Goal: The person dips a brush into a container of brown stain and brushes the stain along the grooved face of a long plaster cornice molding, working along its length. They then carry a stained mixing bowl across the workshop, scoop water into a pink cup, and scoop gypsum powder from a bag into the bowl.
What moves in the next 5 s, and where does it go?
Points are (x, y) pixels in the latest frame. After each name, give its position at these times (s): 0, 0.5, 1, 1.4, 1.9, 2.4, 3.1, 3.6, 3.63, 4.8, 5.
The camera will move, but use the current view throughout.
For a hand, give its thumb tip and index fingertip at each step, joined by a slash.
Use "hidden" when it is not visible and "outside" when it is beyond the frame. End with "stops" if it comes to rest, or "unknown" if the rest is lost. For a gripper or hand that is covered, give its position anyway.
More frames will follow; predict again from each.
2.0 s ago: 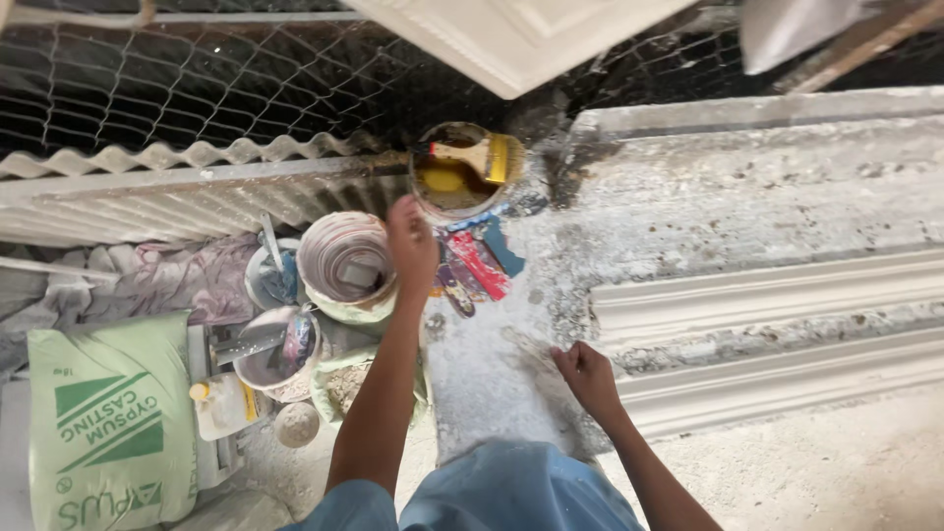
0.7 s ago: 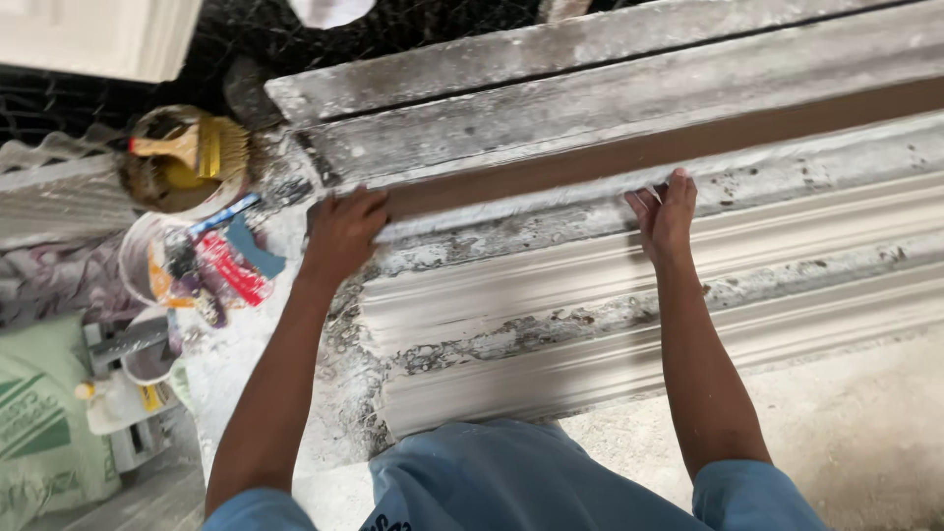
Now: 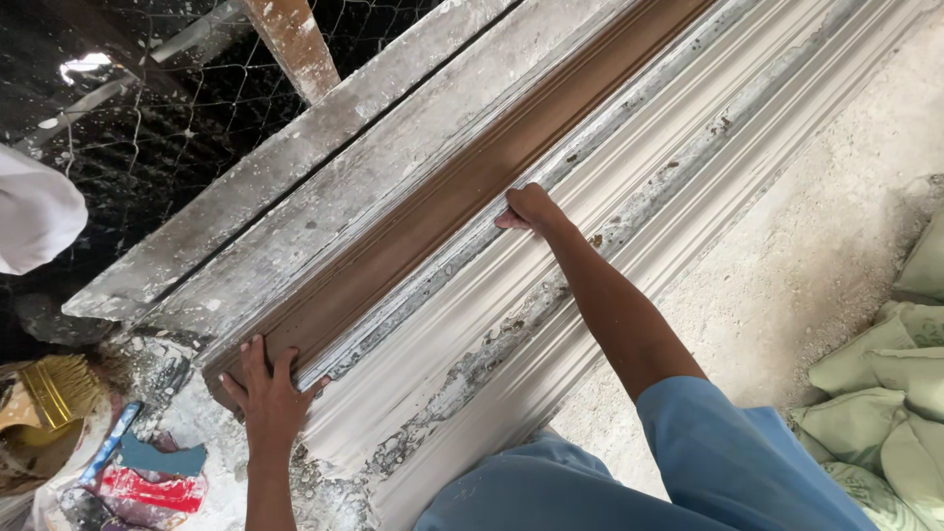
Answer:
long brown cornice mold: (469, 177) (464, 180) (404, 239) stops
purple-handled putty knife: (91, 512) (91, 512) (91, 512) (91, 512) outside (325, 509) (337, 499) (335, 499) (337, 498) outside outside
long white plaster cornice: (546, 229) (546, 229) (546, 229) (546, 229) (546, 229) (522, 234) (521, 229) (522, 224) (524, 224) (547, 227) (562, 238)
left hand: (329, 380)/(292, 350) (219, 396)/(211, 377) (323, 465)/(326, 456) (176, 497)/(155, 506) (126, 525)/outside outside/(329, 516) (360, 501)/(344, 490) (352, 511)/(346, 497) (353, 512)/(346, 497) outside (143, 523)/outside
right hand: (500, 188)/(499, 209) (490, 183)/(497, 180) (477, 283)/(473, 282) (406, 335)/(403, 323) (412, 358)/(411, 342) (370, 355)/(365, 339) (352, 347)/(362, 337) (341, 344)/(354, 337) (341, 344)/(354, 336) (361, 362)/(364, 351) (356, 370)/(357, 356)

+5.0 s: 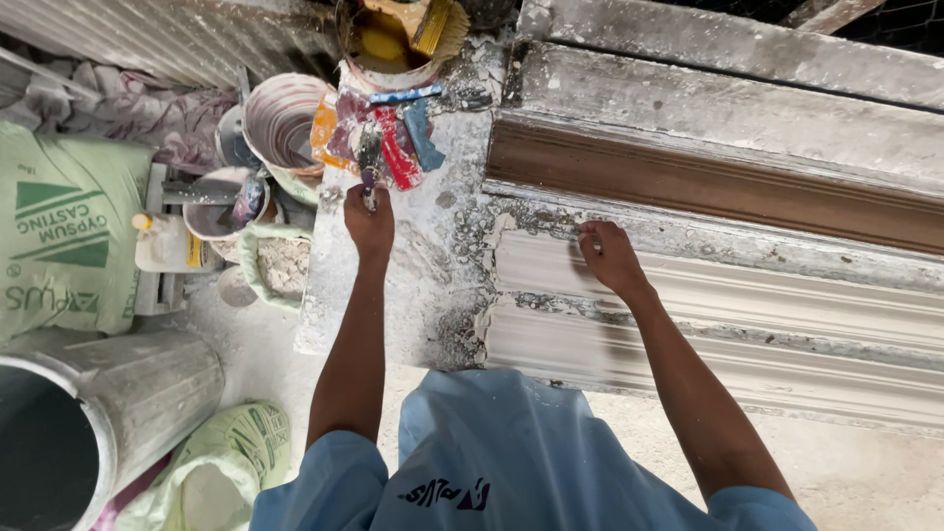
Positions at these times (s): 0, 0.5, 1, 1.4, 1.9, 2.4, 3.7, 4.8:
wide paintbrush with yellow bristles: (413, 19) (413, 19) (413, 19) (413, 19) (413, 19) (413, 19) (373, 5) (643, 149)
long brown cornice mold: (717, 186) (717, 186) (763, 209) (748, 211) (787, 211) (721, 217) stops
left hand: (383, 169)/(366, 172) (493, 140)/(490, 130) (512, 162)/(501, 166) (505, 162)/(502, 164) (503, 157)/(504, 157) (421, 19)/outside (390, 11)/outside (661, 174)/(684, 174)
right hand: (575, 229)/(577, 223) (619, 220)/(626, 205) (724, 246)/(749, 224) (728, 238)/(732, 233) (718, 239)/(725, 230) (638, 195)/(646, 176) (592, 200)/(590, 187) (709, 297)/(705, 287)

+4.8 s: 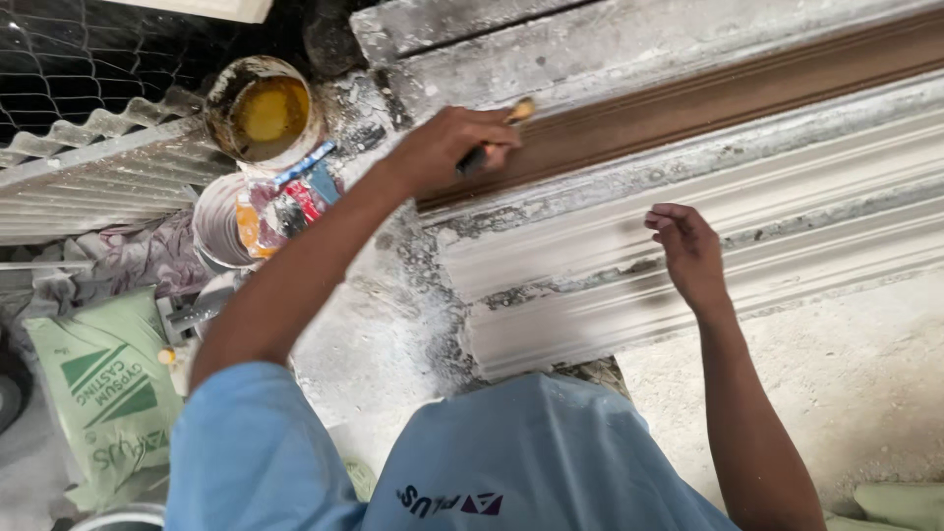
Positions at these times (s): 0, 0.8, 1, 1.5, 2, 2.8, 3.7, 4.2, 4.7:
wide paintbrush with yellow bristles: (504, 125) outside outside outside outside outside outside outside outside
left hand: (528, 144)/(546, 136) outside outside outside outside outside outside outside outside
right hand: (663, 221)/(656, 212) outside outside outside outside outside outside outside outside

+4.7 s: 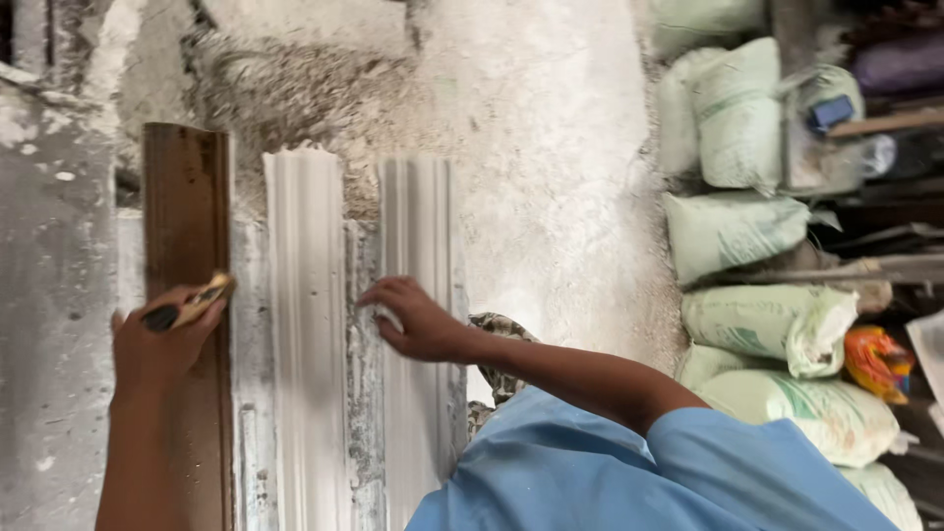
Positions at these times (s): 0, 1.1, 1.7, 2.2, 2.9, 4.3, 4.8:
wide paintbrush with yellow bristles: (199, 299) outside outside outside outside outside outside
left hand: (224, 304)/(207, 293) outside outside outside outside outside outside
right hand: (382, 323)/(359, 307) outside outside outside outside outside (360, 498)/(343, 485)

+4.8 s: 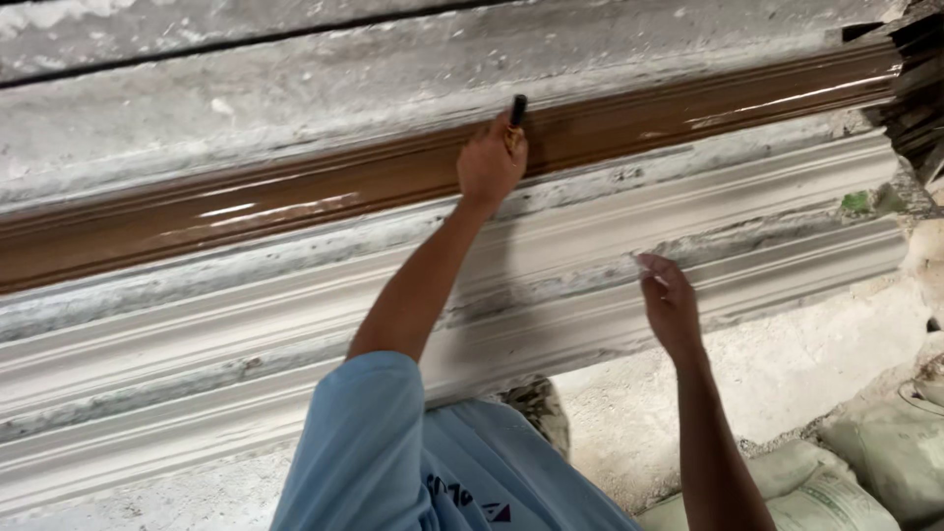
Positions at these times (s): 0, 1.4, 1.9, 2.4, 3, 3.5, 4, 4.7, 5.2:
wide paintbrush with yellow bristles: (515, 136) outside (776, 54) (543, 97) (191, 173) outside outside outside outside
left hand: (523, 135)/(510, 105) outside (792, 48)/(789, 28) (556, 85)/(535, 82) (189, 172)/(187, 136) outside outside outside outside
right hand: (645, 274)/(641, 257) (899, 159)/(892, 147) (865, 136)/(859, 127) (688, 168)/(680, 162) (372, 239)/(368, 227) (91, 285)/(87, 272) outside outside (49, 364)/(64, 339)

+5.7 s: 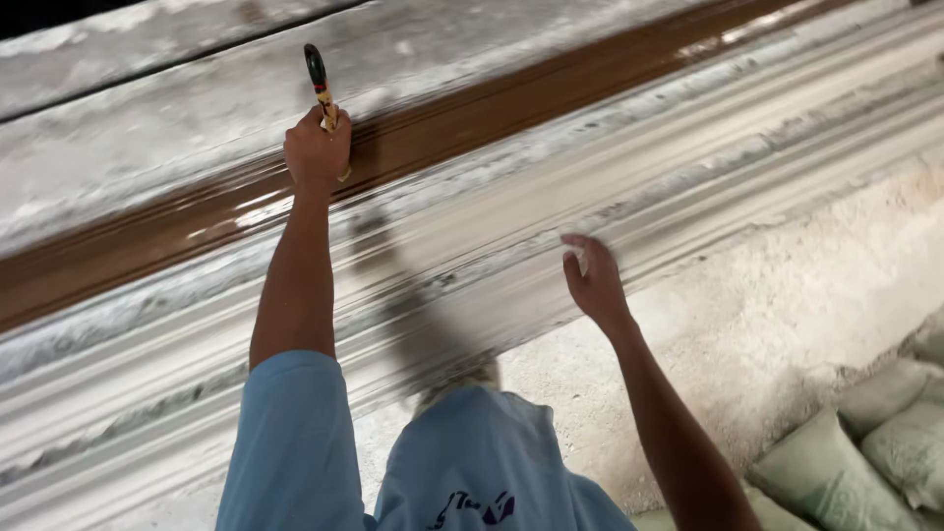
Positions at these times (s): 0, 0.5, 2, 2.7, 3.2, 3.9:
wide paintbrush with yellow bristles: (327, 112) (540, 44) outside (612, 65) (353, 160) outside
left hand: (348, 100)/(333, 100) (564, 23)/(544, 29) outside (620, 46)/(603, 29) (364, 152)/(329, 127) outside
right hand: (566, 254)/(563, 239) (675, 158)/(672, 142) outside (714, 80)/(704, 70) (454, 179)/(441, 168) (182, 285)/(167, 277)

